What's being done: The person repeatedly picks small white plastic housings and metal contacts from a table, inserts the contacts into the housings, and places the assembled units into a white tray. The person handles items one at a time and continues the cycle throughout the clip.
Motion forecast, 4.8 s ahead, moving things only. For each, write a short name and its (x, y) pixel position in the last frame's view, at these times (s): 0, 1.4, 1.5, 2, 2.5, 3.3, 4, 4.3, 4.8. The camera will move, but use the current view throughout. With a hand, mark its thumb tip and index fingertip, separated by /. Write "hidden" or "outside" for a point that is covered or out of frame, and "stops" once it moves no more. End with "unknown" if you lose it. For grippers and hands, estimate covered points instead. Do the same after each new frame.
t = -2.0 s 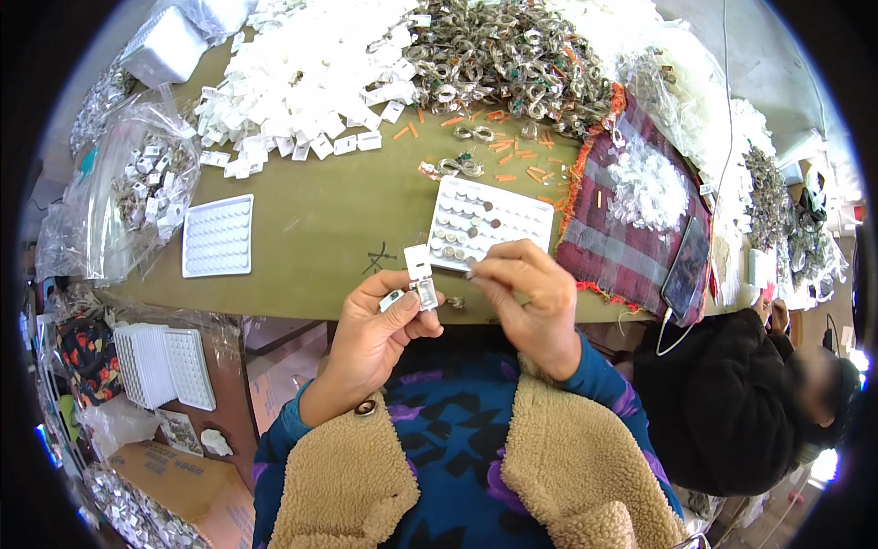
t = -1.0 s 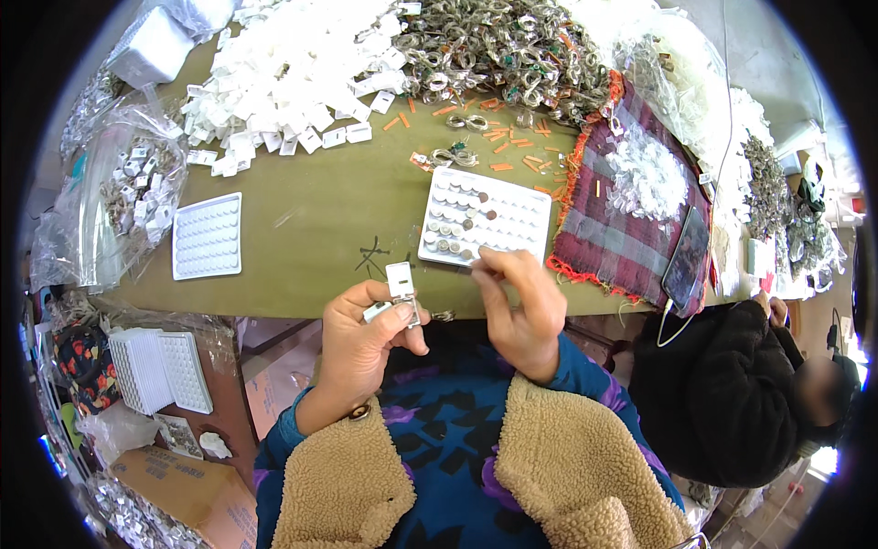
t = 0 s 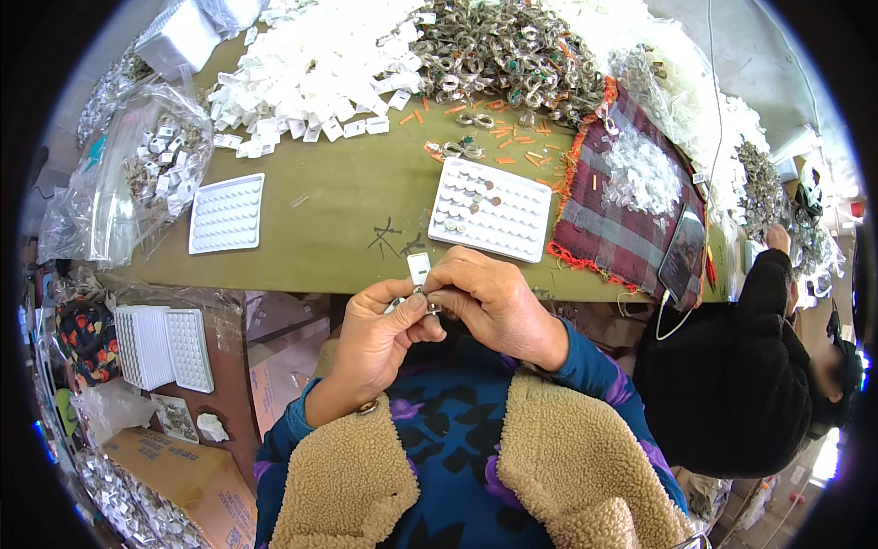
white hinged plastic housing: (421, 279) (481, 297) (491, 299) (495, 304) (449, 310) (432, 285) (375, 266) (365, 257) (394, 272)
closed white plastic housing with wire: (394, 305) hidden hidden hidden (414, 311) (400, 290) hidden hidden hidden
coiled wire with contact board: hidden hidden hidden hidden hidden hidden (497, 81) (497, 132) (437, 292)
left hand: (412, 295)/(425, 284) (469, 274)/(475, 291) (481, 277)/(486, 291) (487, 289)/(496, 289) (425, 306)/(447, 287) (420, 281)/(432, 268) (369, 247)/(385, 241) (387, 250)/(396, 236) (427, 294)/(434, 275)
right hand: (437, 301)/(431, 285) (557, 273)/(566, 258) (601, 232)/(607, 220) (597, 211)/(599, 208) (469, 301)/(474, 292) (447, 292)/(445, 283) (507, 83)/(499, 64) (503, 128)/(485, 117) (445, 292)/(446, 291)

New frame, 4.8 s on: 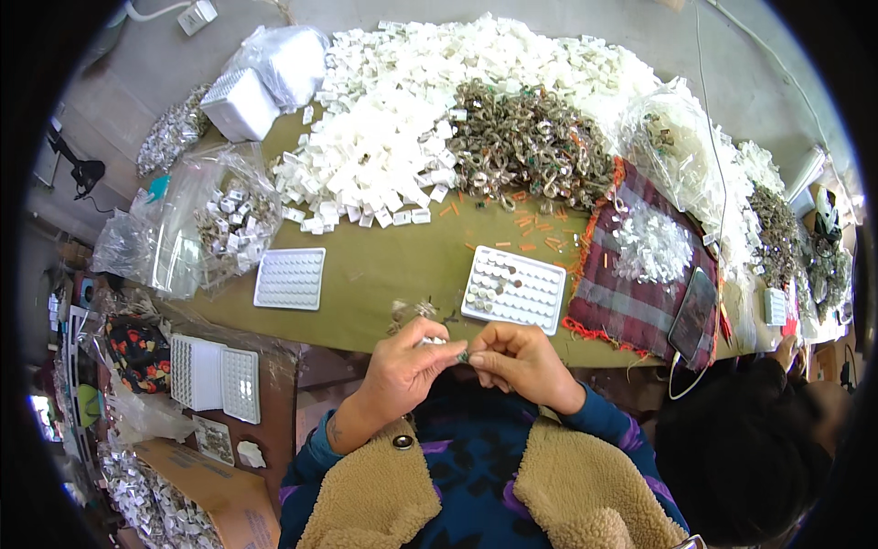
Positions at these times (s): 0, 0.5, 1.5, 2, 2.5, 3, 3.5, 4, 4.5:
white hinged plastic housing: (431, 340) (426, 344) (416, 350) (416, 355) (410, 355) (416, 358) (422, 362) (429, 371) (431, 348)
white hinged plastic housing: (439, 194) (439, 193) (436, 332) (435, 336) (430, 344) (435, 361) (438, 352) (457, 350) (454, 332)
coiled wire with contact board: (465, 358) (513, 340) (455, 350) (447, 348) (460, 355) (482, 371) (486, 367) (482, 372) (480, 358)
left hand: (457, 359)/(463, 344) (419, 223)/(429, 213) (434, 350)/(439, 330) (428, 345)/(439, 336) (445, 355)/(440, 340) (453, 369)/(438, 354) (436, 361)/(449, 345) (457, 369)/(464, 359) (451, 347)/(461, 333)
right hand: (472, 358)/(474, 357) (519, 344)/(520, 341) (461, 350)/(460, 348) (453, 368)/(456, 340) (460, 367)/(463, 351) (468, 364)/(470, 360) (465, 373)/(470, 374) (463, 368)/(472, 362) (523, 292)/(522, 278)

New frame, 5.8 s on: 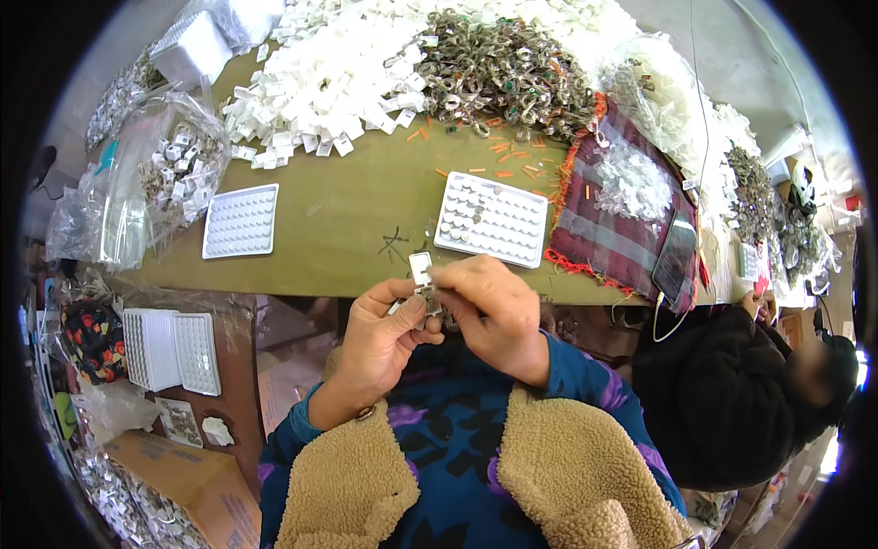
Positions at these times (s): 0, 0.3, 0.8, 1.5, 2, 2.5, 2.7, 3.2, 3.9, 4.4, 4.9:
white hinged plastic housing: (395, 307) (388, 289) hidden hidden hidden (389, 314) hidden hidden hidden hidden (427, 334)
white hinged plastic housing: (423, 279) (413, 271) (405, 259) (411, 270) (412, 280) (416, 288) (418, 308) (455, 306) (494, 313) (483, 316) (445, 308)
coiled wire with contact board: (447, 320) (446, 301) (437, 283) (445, 299) (442, 319) (443, 333) (435, 349) (468, 344) (508, 336) (493, 343) (462, 326)
silver button battery: hidden hidden (498, 194) (480, 234) (414, 294) hidden hidden hidden hidden hidden hidden
left hand: (411, 295)/(425, 288) (414, 286)/(420, 279) (403, 271)/(414, 260) (406, 282)/(417, 273) (404, 294)/(418, 289) (421, 308)/(425, 302) (393, 301)/(416, 302) (438, 282)/(450, 297) (485, 295)/(491, 302) (475, 302)/(485, 302) (426, 304)/(446, 285)
right hand: (448, 301)/(434, 275) (492, 236)/(487, 214) (505, 206)/(502, 195) (484, 240)/(486, 230) (426, 306)/(420, 288) (416, 294)/(414, 279) (419, 320)/(415, 291) (472, 326)/(487, 307) (611, 234)/(613, 225) (586, 198)/(589, 199) (499, 288)/(487, 272)

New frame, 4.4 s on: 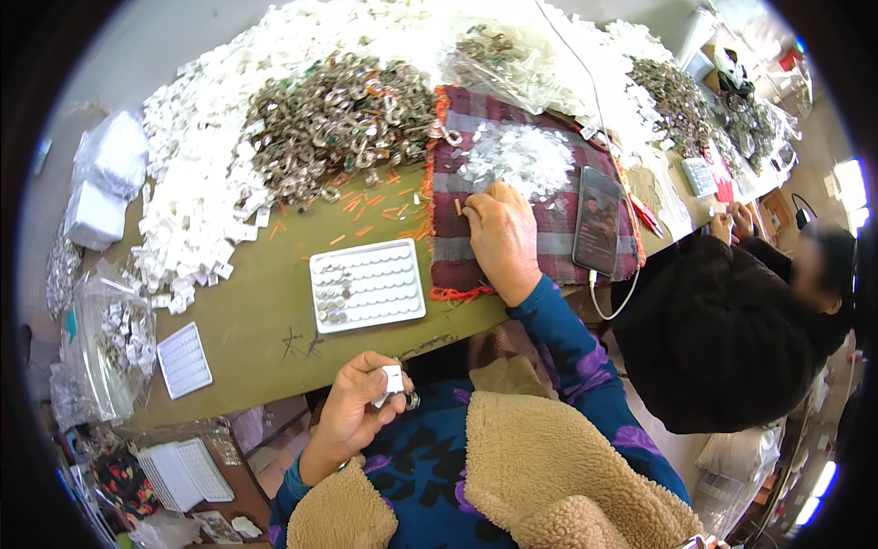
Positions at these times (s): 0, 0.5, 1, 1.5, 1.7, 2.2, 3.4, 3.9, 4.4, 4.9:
white hinged plastic housing: hidden (345, 415) (325, 406) (333, 398) (332, 396) hidden hidden hidden hidden hidden
white hinged plastic housing: (392, 379) (350, 388) (344, 390) (358, 386) (357, 384) (206, 383) hidden hidden hidden hidden
white hinged plastic housing: hidden hidden hidden hidden hidden hidden (299, 315) (304, 346) (291, 332) (280, 334)
coiled wire with contact board: (412, 399) (370, 398) hidden hidden hidden hidden hidden hidden hidden hidden
left hand: (379, 370)/(392, 363) (332, 390)/(344, 367) (340, 395)/(349, 381) (353, 388)/(359, 376) (348, 388)/(351, 372) (212, 393)/(195, 376) (293, 332)/(284, 338) (308, 348)/(326, 336) (300, 336)/(293, 331) (288, 340)/(285, 327)
right hand: (469, 206)/(473, 205) (388, 354)/(364, 349) (380, 404)/(329, 396) (377, 386)/(353, 373) (375, 376)/(371, 374) (376, 354)/(360, 341) (351, 351)/(338, 334) (333, 379)/(320, 370) (277, 182)/(285, 162) (323, 200)/(313, 193)

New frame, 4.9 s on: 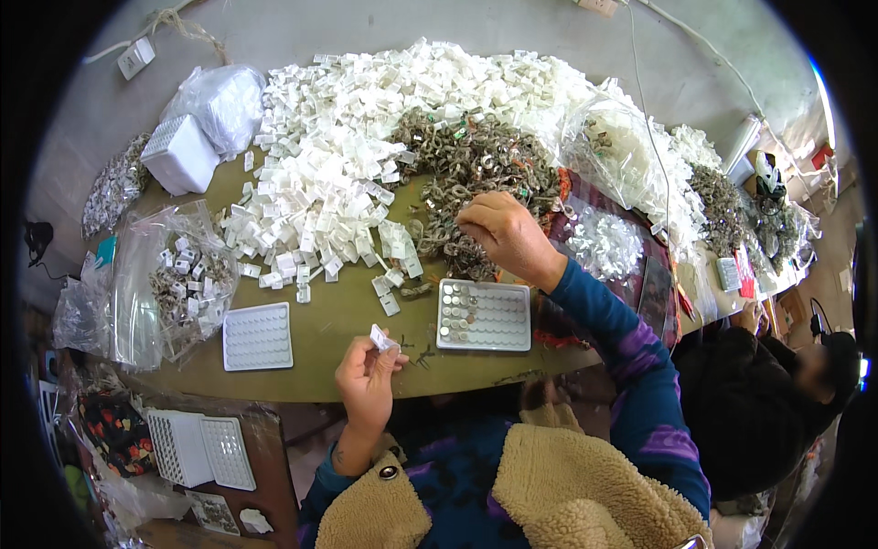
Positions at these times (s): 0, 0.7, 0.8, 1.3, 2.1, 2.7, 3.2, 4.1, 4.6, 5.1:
white hinged plastic housing: (383, 339) (373, 343) (373, 348) (400, 403) (430, 401) (427, 394) (422, 401) (430, 388) (434, 375) (422, 364)
coiled wire with contact board: hidden (411, 257) (406, 289) (441, 412) (474, 418) (442, 404) (451, 405) hidden hidden hidden
left hand: (393, 346)/(387, 334) (370, 349)/(383, 339) (368, 353)/(384, 342) (399, 415)/(413, 397) (439, 413)/(434, 389) (423, 402)/(432, 388) (439, 411)/(429, 393) (425, 398)/(439, 379) (436, 388)/(441, 371) (422, 377)/(429, 360)
right hand: (463, 233)/(458, 225) (410, 261)/(415, 250) (414, 300)/(417, 289) (451, 421)/(447, 403) (461, 410)/(465, 401) (448, 419)/(443, 399) (454, 415)/(453, 400) (468, 396)/(466, 391) (476, 356)/(472, 345) (471, 349)/(461, 327)

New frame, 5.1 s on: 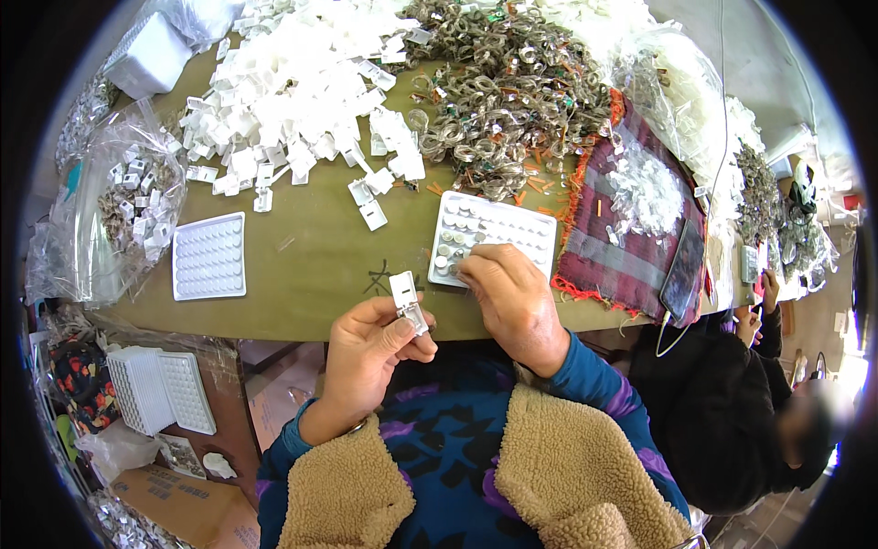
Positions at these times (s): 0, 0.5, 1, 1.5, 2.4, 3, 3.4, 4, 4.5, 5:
white hinged plastic housing: (407, 302) (420, 300) (433, 323) (415, 313) (437, 311) (430, 323) (443, 367) (452, 339) (431, 311) (435, 344)
silver button battery: (457, 269) (450, 307) (439, 341) hidden hidden hidden hidden hidden hidden hidden
left hand: (405, 320)/(417, 296) (403, 316)/(420, 297) (411, 335)/(433, 324) (415, 325)/(426, 314) (436, 323)/(447, 313) (427, 343)/(440, 328) (425, 367)/(443, 358) (426, 324)/(436, 322) (420, 304)/(425, 293) (417, 339)/(435, 323)
right hand: (472, 287)/(463, 259) (462, 314)/(457, 296) (457, 342)/(450, 319) (482, 283)/(480, 261) (456, 324)/(451, 317) (461, 355)/(441, 331) (441, 372)/(440, 357) (489, 358)/(500, 341) (612, 242)/(617, 240) (464, 352)/(462, 342)

